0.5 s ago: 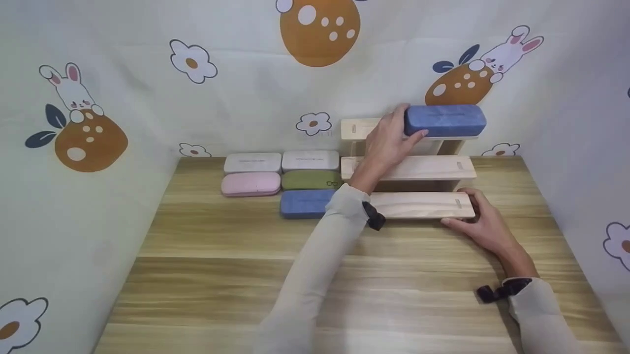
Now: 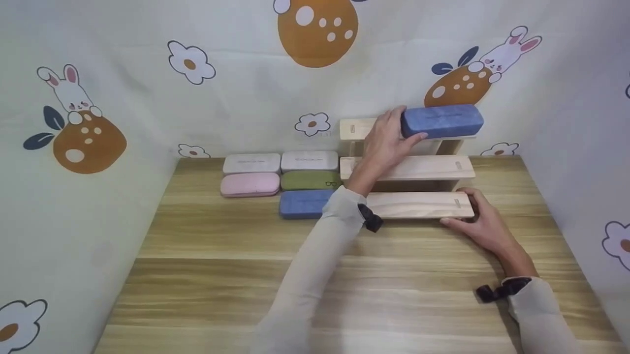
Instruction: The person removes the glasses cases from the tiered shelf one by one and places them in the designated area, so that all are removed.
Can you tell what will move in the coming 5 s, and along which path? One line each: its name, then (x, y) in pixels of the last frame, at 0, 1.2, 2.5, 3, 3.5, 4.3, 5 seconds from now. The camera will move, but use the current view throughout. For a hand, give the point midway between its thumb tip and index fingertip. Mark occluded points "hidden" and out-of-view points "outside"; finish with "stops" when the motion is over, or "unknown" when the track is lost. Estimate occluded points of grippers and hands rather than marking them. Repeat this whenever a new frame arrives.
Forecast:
blue glasses case: (442, 121) (429, 131) (406, 149) (384, 156) (365, 158) (325, 162) (302, 170)
left hand: (411, 124) (399, 136) (374, 151) (353, 160) (333, 160) (294, 169) (271, 178)

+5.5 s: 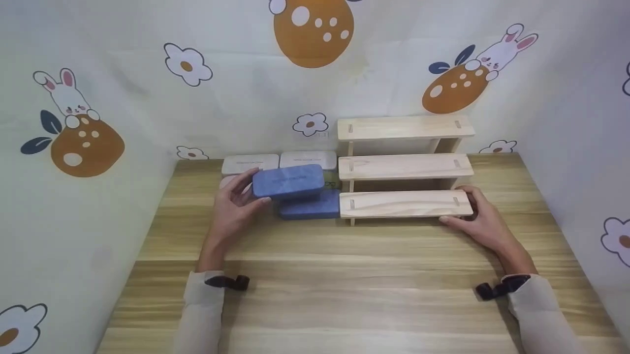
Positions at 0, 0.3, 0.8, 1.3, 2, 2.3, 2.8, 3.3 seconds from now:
blue glasses case: (288, 182) (287, 184) (277, 190) (256, 197) (241, 202) (243, 206) stops
left hand: (259, 188) (258, 189) (247, 194) (227, 200) (212, 207) (214, 209) (219, 210) (220, 210)

